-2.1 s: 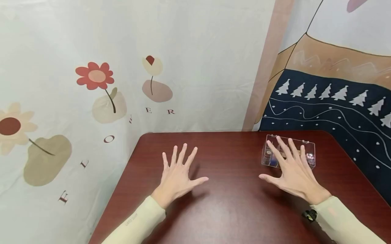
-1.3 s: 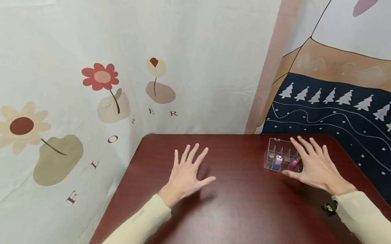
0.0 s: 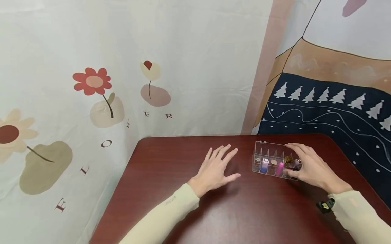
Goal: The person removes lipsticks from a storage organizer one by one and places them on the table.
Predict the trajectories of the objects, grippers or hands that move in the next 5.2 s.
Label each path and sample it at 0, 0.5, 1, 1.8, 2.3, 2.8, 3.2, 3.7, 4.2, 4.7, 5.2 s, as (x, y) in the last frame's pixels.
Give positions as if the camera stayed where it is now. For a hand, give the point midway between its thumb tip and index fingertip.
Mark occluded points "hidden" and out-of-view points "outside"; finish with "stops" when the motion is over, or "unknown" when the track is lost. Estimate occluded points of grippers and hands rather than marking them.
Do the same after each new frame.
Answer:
clear plastic lipstick organizer: (277, 161) (264, 163) (249, 166) (236, 170) (234, 170) stops
gold square lipstick: (288, 161) (274, 163) (259, 165) (246, 168) (244, 168) stops
blue gradient lipstick with silver top: (297, 163) (282, 164) (267, 166) (254, 169) (252, 168) stops
dark lipstick with clear round cap: (257, 163) (244, 167) (230, 171) (217, 176) (215, 176) (214, 176) stops
left hand: (234, 162) (236, 160) (224, 163) (217, 165) (215, 166) (213, 166) (212, 166) (216, 167) (226, 169) (236, 165) (238, 164)
right hand: (280, 160) (266, 162) (252, 163) (239, 166) stops

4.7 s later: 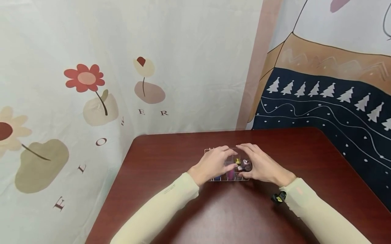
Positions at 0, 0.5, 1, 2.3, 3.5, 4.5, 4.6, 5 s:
gold square lipstick: (238, 163) (238, 163) (237, 161) (236, 158) (205, 154) (189, 157) stops
left hand: (231, 160) (233, 159) (234, 161) (232, 157) (199, 150) (184, 154) stops

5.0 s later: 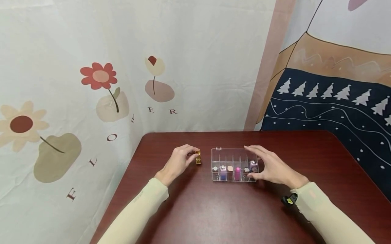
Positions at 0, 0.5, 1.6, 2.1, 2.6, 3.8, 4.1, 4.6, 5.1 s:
left hand: (193, 154) (193, 153) (202, 151) (215, 153) (233, 156) (249, 162) stops

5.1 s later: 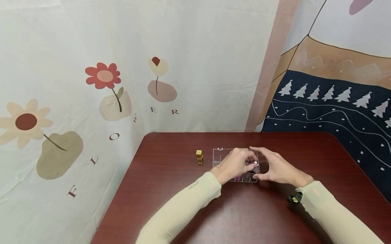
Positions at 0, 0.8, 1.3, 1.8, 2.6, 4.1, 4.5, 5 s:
blue gradient lipstick with silver top: (255, 165) (256, 165) (254, 165) (248, 162) (231, 155) (194, 145) (188, 146) (189, 152)
left hand: (251, 163) (251, 164) (249, 162) (243, 160) (225, 153) (187, 144) (181, 146) (182, 150)

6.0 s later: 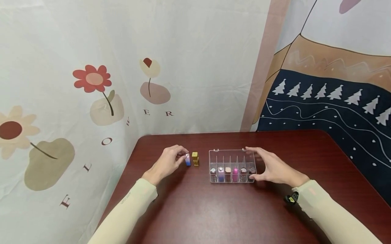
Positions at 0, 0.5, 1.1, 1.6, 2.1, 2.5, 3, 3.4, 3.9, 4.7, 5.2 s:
left hand: (181, 156) (182, 156) (182, 153) (191, 158) (202, 164) (207, 167) (208, 169) stops

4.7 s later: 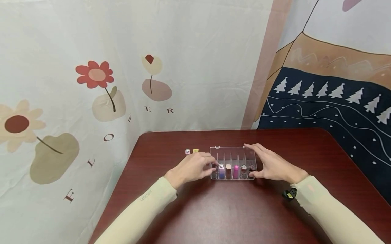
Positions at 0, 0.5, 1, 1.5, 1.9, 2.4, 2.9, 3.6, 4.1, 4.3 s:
dark lipstick with clear round cap: (215, 169) (216, 168) (215, 166) (215, 164) (214, 163) (213, 162) (206, 160) (192, 158) (184, 158) (181, 157)
left hand: (210, 169) (211, 167) (211, 164) (210, 162) (208, 160) (205, 157) (199, 155) (186, 156) (177, 154) (174, 153)

